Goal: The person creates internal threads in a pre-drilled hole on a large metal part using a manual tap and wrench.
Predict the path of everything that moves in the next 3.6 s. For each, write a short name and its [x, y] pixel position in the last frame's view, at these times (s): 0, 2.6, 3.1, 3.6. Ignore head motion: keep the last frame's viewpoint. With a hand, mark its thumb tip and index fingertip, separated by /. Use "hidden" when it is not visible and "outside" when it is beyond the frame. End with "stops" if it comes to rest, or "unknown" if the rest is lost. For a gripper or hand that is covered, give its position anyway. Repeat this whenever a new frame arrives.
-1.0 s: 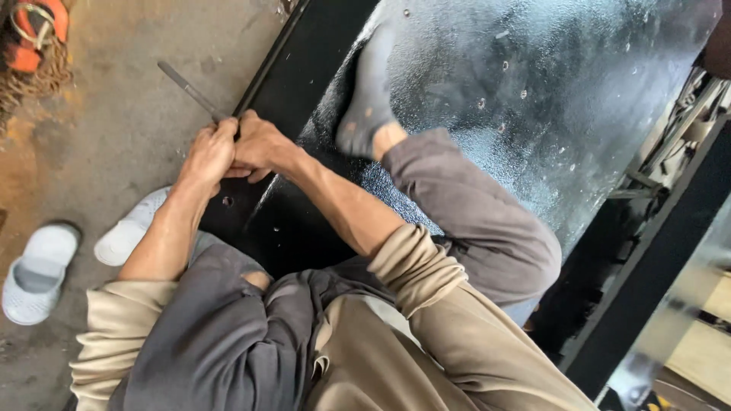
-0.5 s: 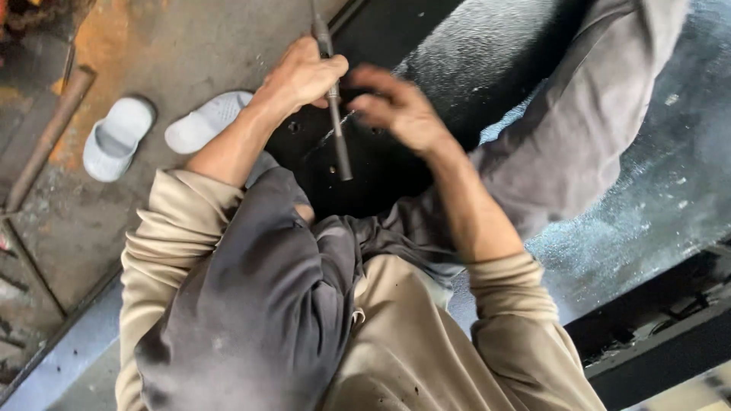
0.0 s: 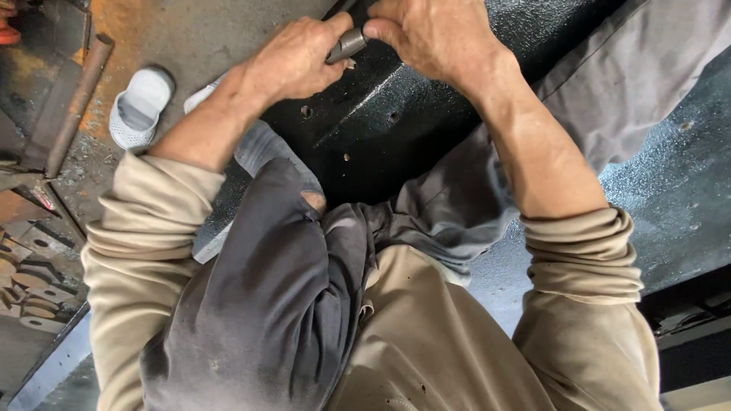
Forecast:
steel tap wrench with tap: [359, 37] [334, 51] [329, 48] [327, 51]
left hand: [343, 66]/[342, 45] [345, 75]/[370, 23] [436, 59]/[410, 65] [258, 32]/outside

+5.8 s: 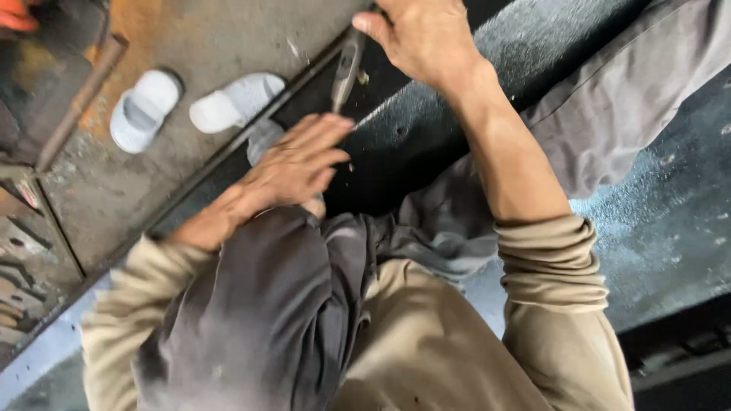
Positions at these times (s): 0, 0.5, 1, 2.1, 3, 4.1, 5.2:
right hand: [367, 22]/[379, 6] [383, 137]/[403, 125] [279, 133]/[283, 94] [446, 94]/[450, 105] [366, 90]/[404, 98] [413, 85]/[421, 68] [342, 115]/[320, 99]

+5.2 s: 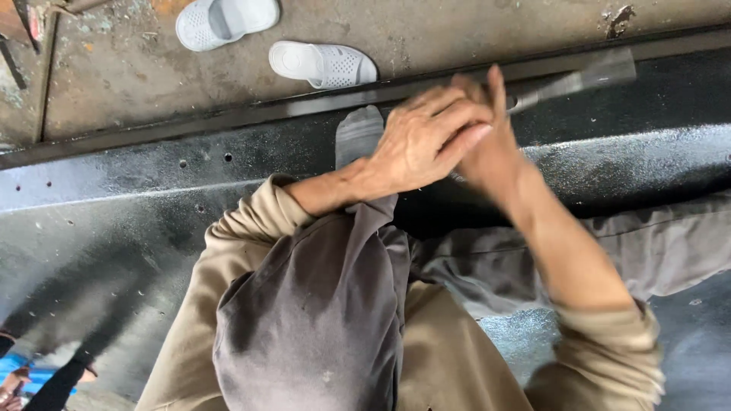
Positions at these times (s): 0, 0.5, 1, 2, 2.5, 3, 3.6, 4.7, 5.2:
steel tap wrench with tap: [493, 108] [494, 113] [473, 91] [486, 123] [530, 145] [536, 164] [428, 102] [414, 117] [432, 106]
left hand: [482, 137]/[484, 122] [472, 122]/[491, 91] [468, 92]/[473, 73] [419, 168]/[426, 143] [281, 159]/[264, 124] [291, 174]/[279, 131] [257, 104]/[259, 105] [433, 106]/[419, 108] [428, 119]/[441, 97]
right hand: [457, 144]/[443, 119] [493, 191]/[508, 150] [478, 103]/[482, 79] [498, 136]/[506, 125] [509, 157]/[512, 156] [512, 155]/[521, 154] [421, 116]/[430, 97] [436, 145]/[458, 114] unknown

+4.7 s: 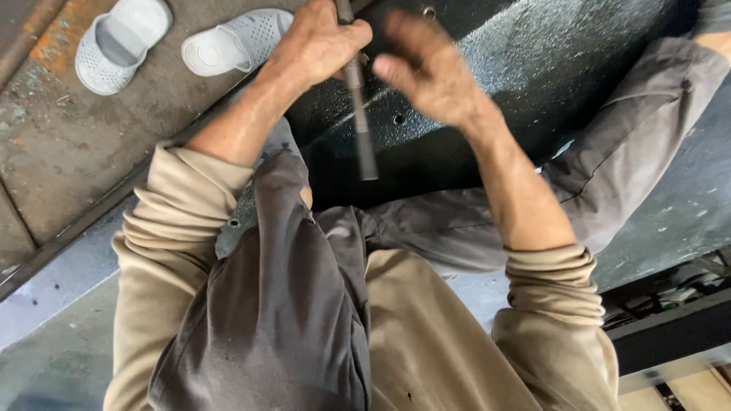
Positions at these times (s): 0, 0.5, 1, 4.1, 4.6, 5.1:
steel tap wrench with tap: [349, 51] [363, 27] [380, 22] [351, 41] [373, 46] [354, 46]
left hand: [362, 26]/[351, 38] [365, 45]/[369, 12] [368, 46]/outside [299, 97]/[274, 22] [417, 149]/[412, 127] outside

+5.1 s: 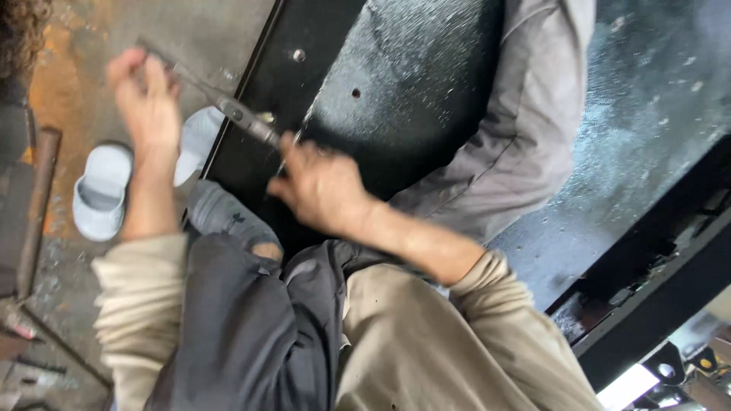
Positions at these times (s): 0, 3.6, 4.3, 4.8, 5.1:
steel tap wrench with tap: [236, 113] hidden [204, 100] [259, 103] [237, 104]
left hand: [170, 67]/[158, 58] [225, 192]/[233, 194] [241, 180]/[248, 183] [246, 114]/[232, 95] [264, 156]/[272, 161]
right hand: [272, 183]/[284, 135] [153, 102]/[155, 98] [204, 121]/[193, 101] [273, 132]/[302, 100] [209, 125]/[213, 117]

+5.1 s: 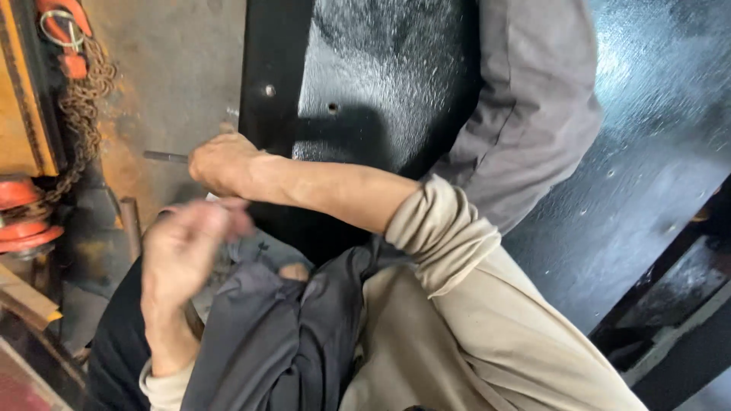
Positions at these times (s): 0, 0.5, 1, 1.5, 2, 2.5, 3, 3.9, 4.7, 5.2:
steel tap wrench with tap: [228, 163] [222, 167] [215, 172] [226, 168] [224, 165] [225, 167] [215, 169] [219, 178] [229, 156] [226, 164]
left hand: [238, 218]/[252, 216] [229, 167]/[223, 148] [246, 198]/[232, 180] [208, 148]/[194, 137] [233, 189]/[234, 170] [222, 144]/[196, 134] [193, 179]/[202, 178] [187, 222]/[169, 219] [204, 150]/[224, 148] [237, 170]/[229, 151]
right hand: [207, 190]/[212, 181] [288, 215]/[263, 205] [282, 137]/[265, 114] [298, 227]/[278, 197] [252, 161]/[243, 165] [282, 185]/[275, 158] [236, 193]/[201, 146] [231, 199]/[200, 156] [274, 226]/[263, 161] [301, 161]/[295, 140]

